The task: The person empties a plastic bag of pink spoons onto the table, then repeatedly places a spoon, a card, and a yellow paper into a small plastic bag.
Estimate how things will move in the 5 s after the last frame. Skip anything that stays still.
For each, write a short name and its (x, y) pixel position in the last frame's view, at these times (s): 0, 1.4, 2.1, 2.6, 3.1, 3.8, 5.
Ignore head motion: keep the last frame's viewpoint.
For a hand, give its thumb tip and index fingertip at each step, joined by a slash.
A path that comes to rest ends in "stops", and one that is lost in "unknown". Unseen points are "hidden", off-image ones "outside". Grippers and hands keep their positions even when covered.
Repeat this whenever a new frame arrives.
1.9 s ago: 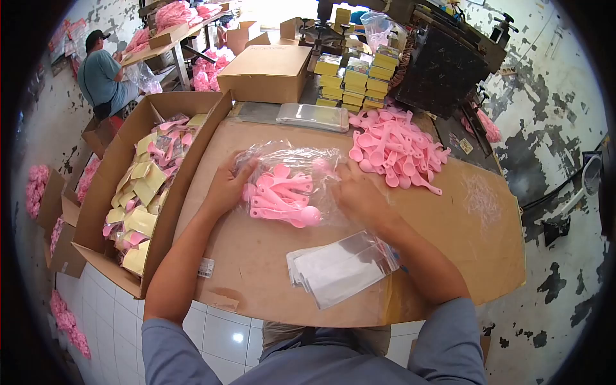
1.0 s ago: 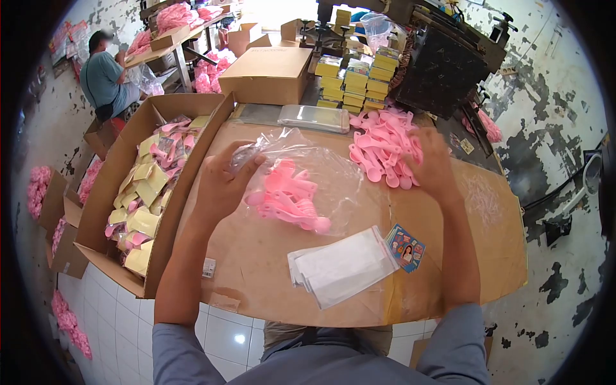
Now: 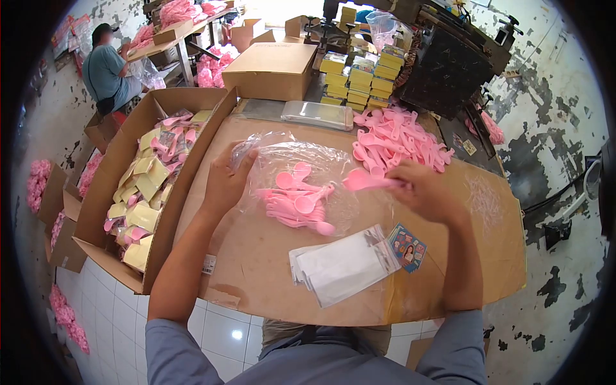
bunch of pink spoons: hidden (298, 202) (387, 179) hidden hidden hidden hidden
left hand: (255, 152)/(253, 147) (259, 156)/(258, 149) (260, 157)/(259, 149) (260, 156)/(260, 151) (261, 159)/(260, 153) (262, 160)/(260, 154) (264, 159)/(267, 156)
right hand: (393, 191)/(392, 180) (396, 173)/(394, 161) (416, 175)/(414, 165) (331, 214)/(326, 203) (326, 222)/(322, 211) (307, 220)/(311, 213) (337, 216)/(337, 209)

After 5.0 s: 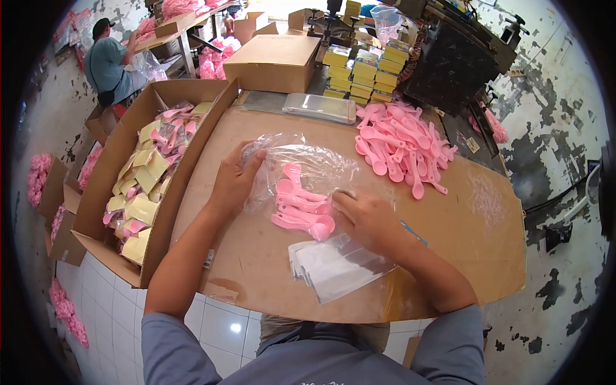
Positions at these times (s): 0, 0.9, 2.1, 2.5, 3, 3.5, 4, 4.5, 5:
pink plastic spoon: (294, 179) (294, 179) (294, 179) (294, 179) (294, 179) (340, 250) hidden hidden hidden
bunch of pink spoons: hidden (302, 220) (307, 209) (395, 195) hidden hidden hidden hidden hidden
right hand: (338, 211)/(338, 203) (340, 219)/(340, 208) (331, 226)/(326, 211) (418, 222)/(420, 205) (352, 223)/(333, 209) (373, 239)/(364, 231) (406, 315)/(405, 312) (388, 253)/(392, 248) (384, 240)/(388, 235)

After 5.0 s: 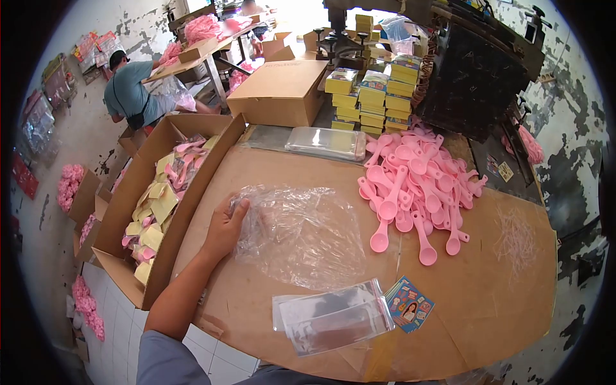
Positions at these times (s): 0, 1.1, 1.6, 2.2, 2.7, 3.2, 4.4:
large clear plastic bag: (299, 236) (300, 235) (301, 234) (299, 234) (278, 240) outside outside
left hand: (246, 201)/(254, 200) (247, 200)/(254, 198) (247, 199)/(254, 196) (248, 200)/(256, 200) (212, 199)/(233, 199) outside outside
right hand: (400, 282)/(406, 277) (398, 275)/(404, 268) (397, 273)/(403, 265) (399, 289)/(406, 280) outside outside outside

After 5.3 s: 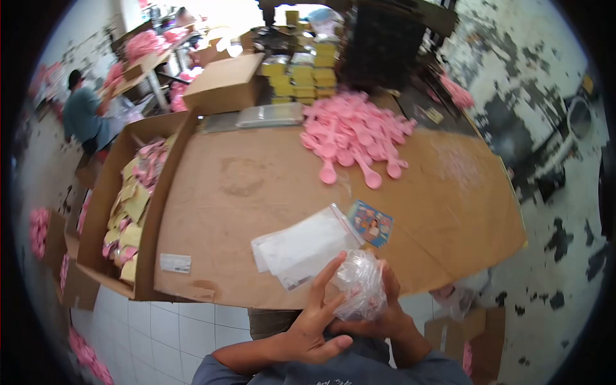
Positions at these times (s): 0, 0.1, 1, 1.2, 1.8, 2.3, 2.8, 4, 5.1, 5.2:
large clear plastic bag: (360, 285) (372, 289) (498, 277) (483, 283) (471, 289) (481, 282) (492, 271) hidden hidden hidden
small clear plastic bag: (313, 244) (313, 244) (313, 244) (313, 244) (313, 244) (313, 244) (307, 231) (289, 225) (302, 238) (302, 237)
blue picture card with yellow back: (372, 224) (372, 224) (372, 224) (372, 224) (372, 224) (372, 224) (369, 223) (337, 201) (321, 221) (324, 222)
left hand: (358, 333)/(361, 291) (367, 346)/(377, 301) (307, 311)/(303, 286) (294, 301)/(290, 275) (274, 263)/(275, 235) (330, 270)/(321, 208) (314, 236)/(309, 205) (292, 200)/(299, 197) (309, 223)/(311, 220) (310, 223)/(311, 220)
right hand: (345, 306)/(367, 273) (365, 309)/(378, 275) (504, 274)/(500, 275) (493, 267)/(489, 268) (483, 261)/(488, 255) (495, 276)/(497, 271) (383, 224)/(386, 208) (344, 202)/(342, 188) (332, 217)/(325, 199) (332, 212)/(328, 193)

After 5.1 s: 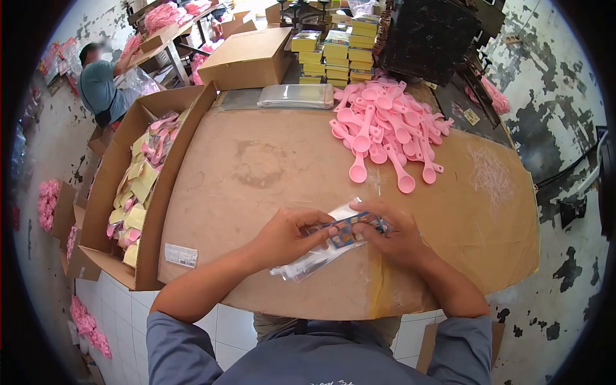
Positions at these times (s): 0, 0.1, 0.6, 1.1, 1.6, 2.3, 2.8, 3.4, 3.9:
small clear plastic bag: (322, 244) (324, 244) (322, 240) (324, 246) (325, 247) (330, 249) (312, 268) (320, 243) (365, 213)
blue picture card with yellow back: (346, 229) (349, 229) (323, 234) (325, 241) (327, 243) (333, 249) (319, 270) (340, 248) (369, 214)
pink plastic spoon: (399, 171) (399, 171) (398, 164) (372, 202) (374, 211) (360, 217) (322, 265) (345, 240) (358, 230)
left hand: (333, 232)/(335, 226) (334, 232)/(336, 227) (330, 221)/(333, 218) (333, 230)/(338, 222) (335, 228)/(341, 221) (336, 229)/(346, 224) (338, 241)/(348, 239) (336, 251)/(345, 220) (365, 194)/(381, 163)
right hand: (360, 228)/(355, 207) (361, 222)/(359, 199) (401, 176)/(401, 165) (374, 210)/(390, 163) (378, 208)/(394, 172) (365, 218)/(382, 188) (355, 250)/(341, 245) (352, 239)/(346, 230) (398, 145)/(400, 130)

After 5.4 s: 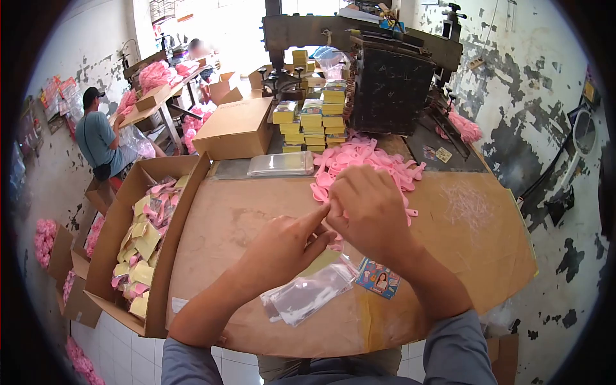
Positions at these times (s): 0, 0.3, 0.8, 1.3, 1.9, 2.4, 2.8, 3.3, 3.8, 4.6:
small clear plastic bag: (327, 252) (320, 241) (317, 235) (314, 242) (332, 232) (332, 231) (332, 231) (329, 226) (235, 212) hidden
blue picture card with yellow back: (322, 260) (317, 246) (315, 237) (314, 240) (330, 228) (328, 227) (328, 226) (325, 222) (235, 211) hidden
pink plastic spoon: hidden hidden (334, 234) (310, 277) (328, 263) (329, 260) (330, 260) (326, 262) (259, 234) hidden
blue picture card with yellow back: (379, 279) (379, 279) (379, 279) (379, 279) (379, 279) (379, 279) (379, 279) (379, 279) (379, 279) (368, 262)
left hand: (326, 238)/(333, 210) (320, 218)/(326, 197) (313, 198)/(319, 196) (307, 192)/(313, 186) (315, 201)/(319, 190) (306, 206)/(318, 196) (308, 205)/(318, 197) (308, 202)/(312, 192) (218, 219)/(229, 215) (314, 269)/(314, 259)
right hand: (340, 204)/(339, 196) (479, 185)/(477, 186) (449, 201)/(449, 189) (337, 211)/(332, 201) (349, 201)/(342, 193) (353, 201)/(347, 198) (353, 204)/(345, 202) (341, 217)/(335, 194) (345, 244)/(338, 225) (387, 264)/(387, 257)

